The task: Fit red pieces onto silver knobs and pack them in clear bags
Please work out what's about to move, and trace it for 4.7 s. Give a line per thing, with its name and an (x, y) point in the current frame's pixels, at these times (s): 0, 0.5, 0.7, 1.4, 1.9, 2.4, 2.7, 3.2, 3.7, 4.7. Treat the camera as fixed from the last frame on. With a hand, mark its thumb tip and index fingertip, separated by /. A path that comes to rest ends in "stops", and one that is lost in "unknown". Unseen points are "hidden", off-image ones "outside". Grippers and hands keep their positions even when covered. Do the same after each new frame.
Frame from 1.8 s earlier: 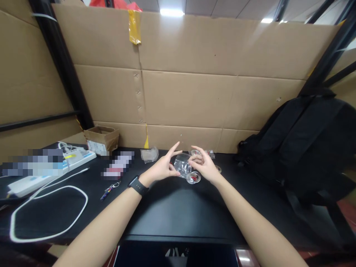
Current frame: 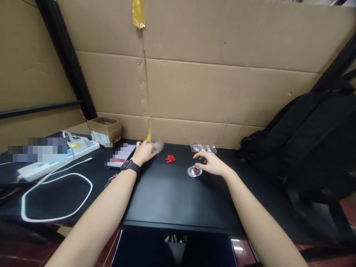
silver knob: (194, 171) (195, 171) (194, 158) (194, 157) (216, 152) (219, 162) stops
silver knob: hidden hidden (196, 170) (196, 170) (196, 170) (196, 170) (196, 170) (194, 165) (190, 161) (192, 163)
small red piece: hidden hidden hidden hidden hidden hidden (170, 157) (184, 161) (185, 161) (188, 162)
left hand: (156, 152)/(157, 151) (160, 142)/(162, 138) (179, 152)/(181, 151) (187, 158)/(187, 159) (169, 153)/(171, 152) (170, 154)/(171, 156) (171, 155)/(172, 156) (184, 162)/(187, 163) (186, 164)/(188, 166) (185, 162)/(189, 163)
right hand: (196, 164)/(194, 160) (196, 176)/(189, 166) (193, 164)/(190, 152) (189, 162)/(189, 151) (213, 159)/(211, 151) (219, 168)/(215, 160) (214, 165)/(210, 157) (196, 171)/(188, 160) (188, 170)/(183, 153) (192, 172)/(188, 160)

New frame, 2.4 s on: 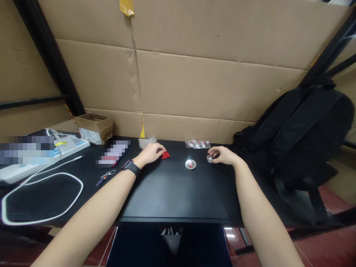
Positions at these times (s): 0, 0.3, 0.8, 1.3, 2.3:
silver knob: (190, 164) (190, 164) (188, 160) (184, 156) (185, 158)
small red piece: hidden (164, 153) (178, 157) (179, 157) (182, 157)
left hand: (164, 150)/(166, 152) (165, 151)/(166, 151) (178, 157)/(181, 158) (181, 159)/(182, 161) (179, 158)/(183, 158)
right hand: (212, 162)/(209, 155) (208, 160)/(204, 151) (190, 166)/(182, 155) (182, 165)/(177, 148) (186, 167)/(182, 155)

